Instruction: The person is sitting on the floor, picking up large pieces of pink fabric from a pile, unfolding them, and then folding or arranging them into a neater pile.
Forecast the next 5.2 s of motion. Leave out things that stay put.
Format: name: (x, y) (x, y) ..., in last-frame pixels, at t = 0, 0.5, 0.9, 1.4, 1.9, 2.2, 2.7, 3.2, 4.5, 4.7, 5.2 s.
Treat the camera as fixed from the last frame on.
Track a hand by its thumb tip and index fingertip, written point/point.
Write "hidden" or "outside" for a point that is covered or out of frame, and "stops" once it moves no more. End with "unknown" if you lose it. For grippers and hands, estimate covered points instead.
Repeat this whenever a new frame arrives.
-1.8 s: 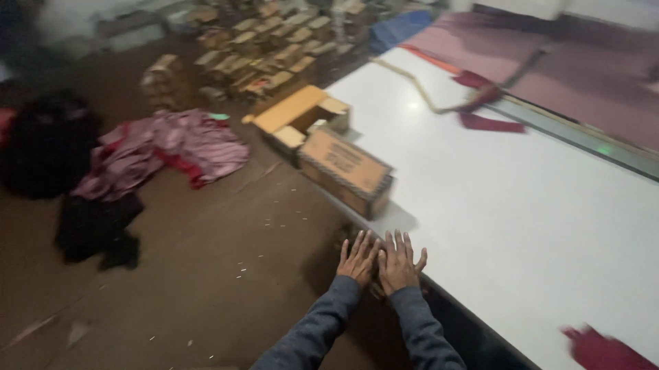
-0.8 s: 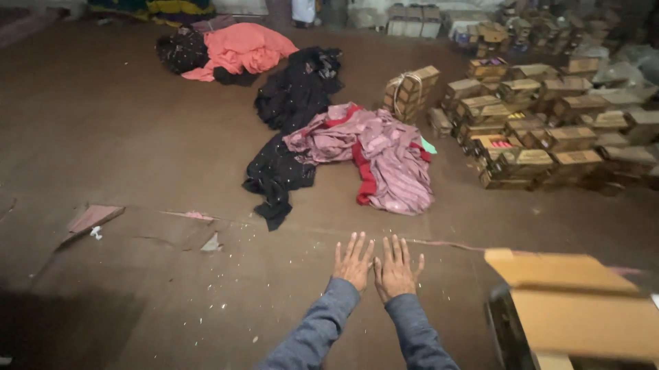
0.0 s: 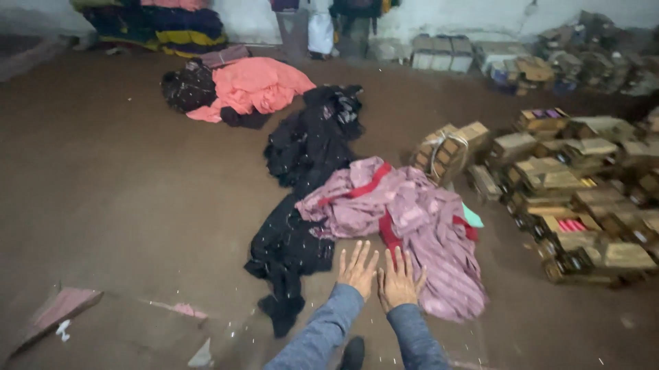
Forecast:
mauve-pink fabric with red border: (399, 216) (399, 216) (399, 216) (399, 216) (381, 216) (379, 219) (381, 194) (385, 176) (391, 182) stops
left hand: (373, 272)/(377, 251) (357, 200)/(358, 187) (363, 181)/(362, 170) (356, 198)/(353, 191) (345, 217)/(344, 211) (350, 215)/(353, 212) (364, 180)/(366, 177) (387, 138)/(389, 136) (394, 142)/(392, 143) (395, 140)/(390, 148) (404, 140)/(401, 144)
right hand: (380, 271)/(388, 250) (365, 196)/(372, 182) (366, 179)/(373, 166) (359, 191)/(363, 184) (355, 220)/(354, 208) (357, 219)/(357, 211) (384, 172)/(387, 162) (385, 144)/(390, 141) (398, 144)/(398, 143) (402, 146)/(407, 150) (413, 141)/(415, 144)

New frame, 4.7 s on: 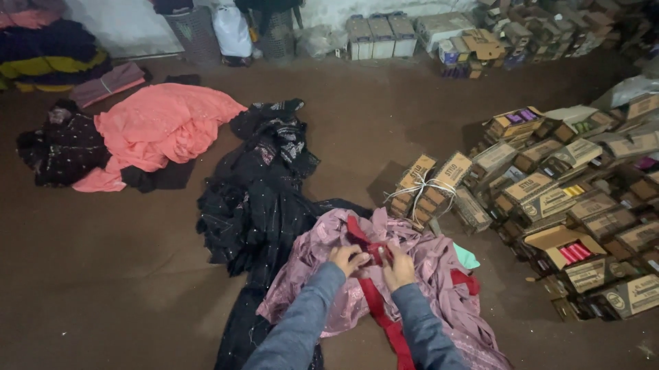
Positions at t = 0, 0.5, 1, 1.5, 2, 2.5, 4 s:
mauve-pink fabric with red border: (371, 281) (376, 284) (373, 286) (379, 292) (377, 298) stops
left hand: (371, 254)/(364, 258) (384, 254)/(379, 255) (289, 235)/(286, 240) (377, 268)/(373, 253) (366, 275)/(362, 264) (292, 259)/(289, 257) (365, 278)/(358, 272)
right hand: (380, 249)/(386, 245) (394, 244)/(396, 241) (495, 239)/(500, 245) (436, 232)/(436, 239) (393, 280)/(385, 264) (451, 249)/(454, 237) (382, 280)/(382, 262)

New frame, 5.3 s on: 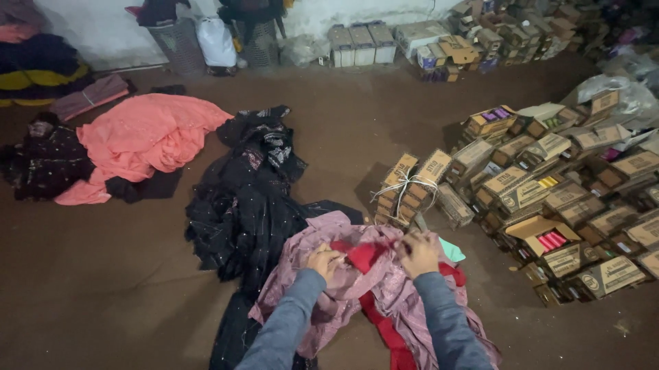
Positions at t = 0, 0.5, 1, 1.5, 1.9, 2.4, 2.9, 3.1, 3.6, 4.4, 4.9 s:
left hand: (340, 257)/(342, 258) (351, 250)/(352, 256) (348, 258)/(345, 261) (280, 227)/(282, 225) (251, 230)/(253, 231) (286, 226)/(288, 229) (317, 251)/(318, 254) (319, 239)/(319, 244) (343, 250)/(343, 250) (353, 259)/(356, 250) (338, 257)/(347, 248)
right hand: (400, 246)/(401, 243) (366, 247)/(357, 237) (354, 260)/(353, 256) (421, 235)/(425, 235) (451, 245)/(453, 250) (449, 222)/(440, 230) (384, 273)/(391, 260) (385, 258)/(382, 251) (377, 255)/(374, 249) (358, 259)/(362, 256) (354, 260)/(364, 263)

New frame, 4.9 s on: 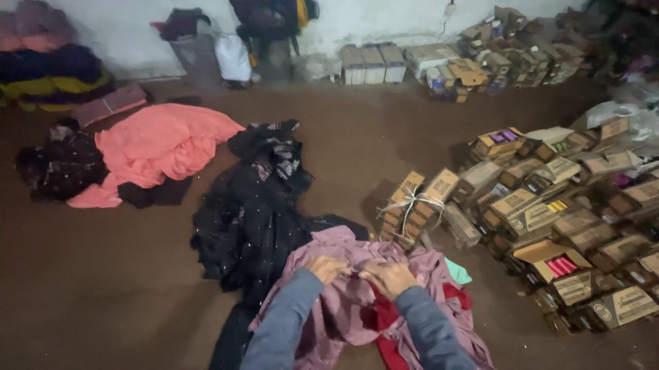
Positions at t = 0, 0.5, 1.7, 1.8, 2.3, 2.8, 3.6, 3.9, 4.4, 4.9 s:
left hand: (343, 269)/(352, 260) (340, 277)/(347, 276) (349, 282)/(354, 279) (337, 276)/(348, 274) (317, 261)/(323, 263) (314, 251)/(316, 255) (267, 244)/(263, 252) (297, 250)/(279, 261) (297, 280)/(302, 276) (338, 280)/(330, 278)
right hand: (359, 273)/(369, 276) (356, 278)/(359, 277) (353, 279)/(356, 273) (359, 282)/(363, 283) (395, 287)/(393, 279) (418, 255)/(414, 253) (465, 249)/(469, 263) (414, 273)/(422, 247) (402, 280)/(399, 272) (381, 283)/(381, 276)

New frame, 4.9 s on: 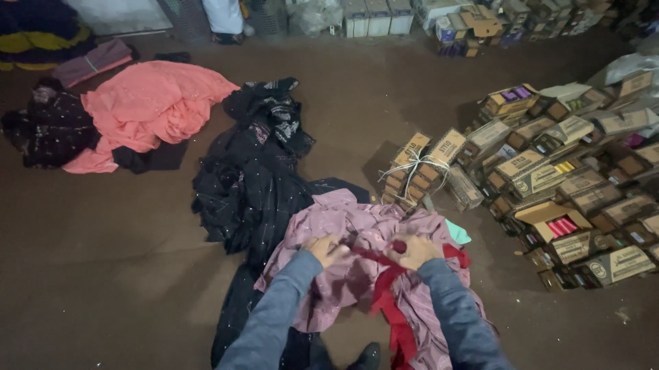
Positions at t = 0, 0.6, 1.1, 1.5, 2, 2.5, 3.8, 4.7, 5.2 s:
left hand: (346, 248)/(338, 246) (340, 241)/(344, 236) (354, 252)/(351, 254) (353, 258)/(352, 255) (352, 254)/(354, 258) (357, 252)/(360, 254) (364, 252)/(359, 256) (319, 233)/(322, 230) (201, 231)/(203, 229)
right hand: (391, 252)/(391, 245) (391, 240)/(383, 237) (383, 246)/(380, 243) (381, 245)/(378, 240) (377, 250)/(376, 249) (375, 257)/(371, 249) (364, 247)/(369, 251) (411, 240)/(413, 239) (526, 252)/(533, 246)

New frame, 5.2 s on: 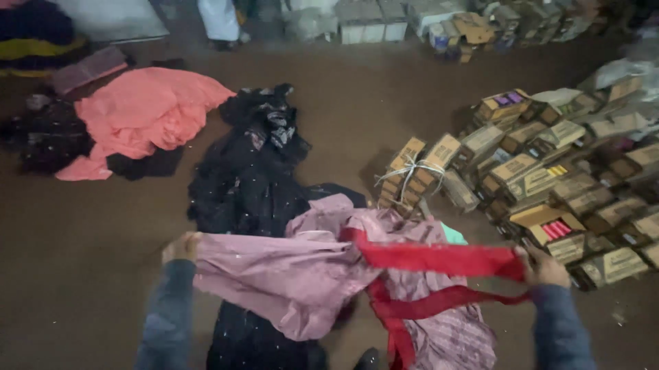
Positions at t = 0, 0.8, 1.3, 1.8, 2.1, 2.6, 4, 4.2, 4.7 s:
left hand: (197, 233)/(199, 231) (301, 270)/(294, 254) (298, 244)/(299, 239) (320, 254)/(318, 245) (326, 236)/(326, 239) (335, 257)/(332, 253) (366, 268)/(358, 259) (364, 255)/(362, 259) (359, 246)/(356, 254)
right hand: (517, 249)/(524, 243) (448, 227)/(464, 223) (416, 273)/(417, 263) (402, 234)/(414, 238) (397, 230)/(404, 236) (392, 252)/(392, 244) (368, 255)/(371, 252) (371, 255)/(368, 254) (360, 256)/(364, 252)

